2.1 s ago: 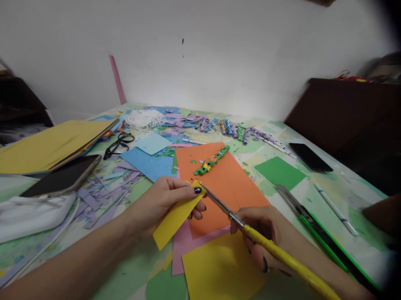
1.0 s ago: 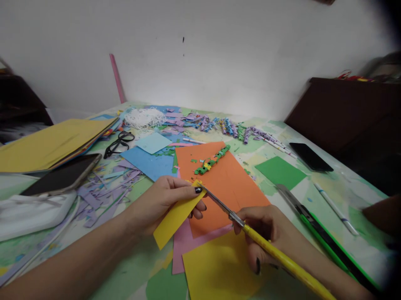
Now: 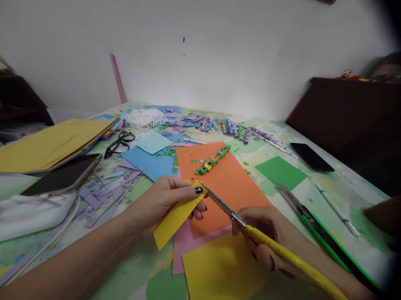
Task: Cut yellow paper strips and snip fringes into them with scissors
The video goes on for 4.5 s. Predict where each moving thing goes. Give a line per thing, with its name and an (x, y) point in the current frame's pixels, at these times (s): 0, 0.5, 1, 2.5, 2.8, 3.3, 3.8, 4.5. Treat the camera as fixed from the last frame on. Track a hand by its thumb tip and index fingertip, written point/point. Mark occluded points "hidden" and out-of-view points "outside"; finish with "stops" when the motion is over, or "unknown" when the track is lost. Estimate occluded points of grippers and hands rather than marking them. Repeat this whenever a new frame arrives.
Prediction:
right hand: (240, 258)/(237, 241) (235, 269)/(239, 244) (232, 263)/(247, 246) (236, 268)/(239, 242) (234, 259)/(241, 240) (235, 263)/(244, 243) (239, 263)/(238, 241) (235, 267)/(239, 243)

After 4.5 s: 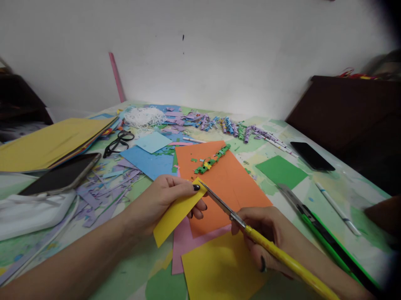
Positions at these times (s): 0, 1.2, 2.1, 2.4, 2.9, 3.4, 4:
right hand: (235, 267)/(239, 242) (240, 271)/(238, 242) (236, 265)/(246, 243) (235, 264)/(247, 244) (236, 265)/(244, 243) stops

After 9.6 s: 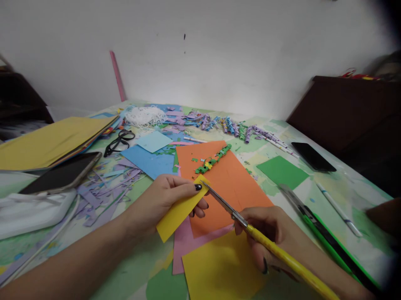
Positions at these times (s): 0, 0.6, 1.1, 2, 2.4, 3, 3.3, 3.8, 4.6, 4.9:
right hand: (237, 260)/(240, 241) (238, 262)/(244, 243) (239, 270)/(239, 242) (236, 260)/(246, 243) (240, 264)/(241, 242) (236, 265)/(244, 244) (236, 258)/(247, 243) (236, 263)/(246, 245) (233, 263)/(251, 246) (233, 262)/(254, 247)

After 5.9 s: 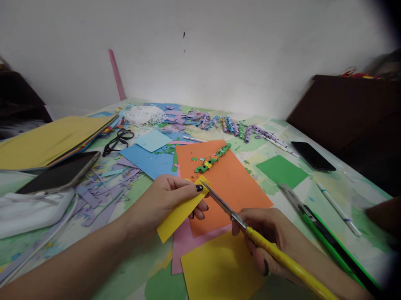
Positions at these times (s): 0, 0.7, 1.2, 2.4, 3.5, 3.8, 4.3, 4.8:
right hand: (237, 271)/(244, 247) (231, 262)/(248, 246) (231, 263)/(251, 246) (237, 269)/(242, 242) (234, 264)/(251, 245) (234, 265)/(252, 245) (242, 269)/(240, 246) (235, 267)/(241, 244)

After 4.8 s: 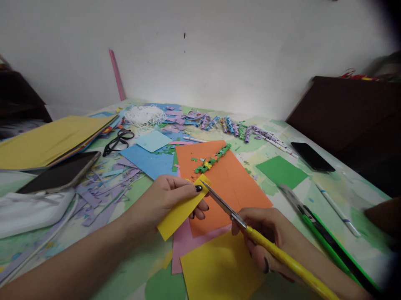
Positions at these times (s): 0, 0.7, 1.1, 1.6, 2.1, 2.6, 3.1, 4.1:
right hand: (235, 267)/(241, 244) (233, 260)/(246, 243) (232, 260)/(247, 244) (237, 273)/(242, 245) (234, 266)/(244, 244) (232, 261)/(248, 244) (233, 257)/(248, 245) (230, 265)/(244, 247)

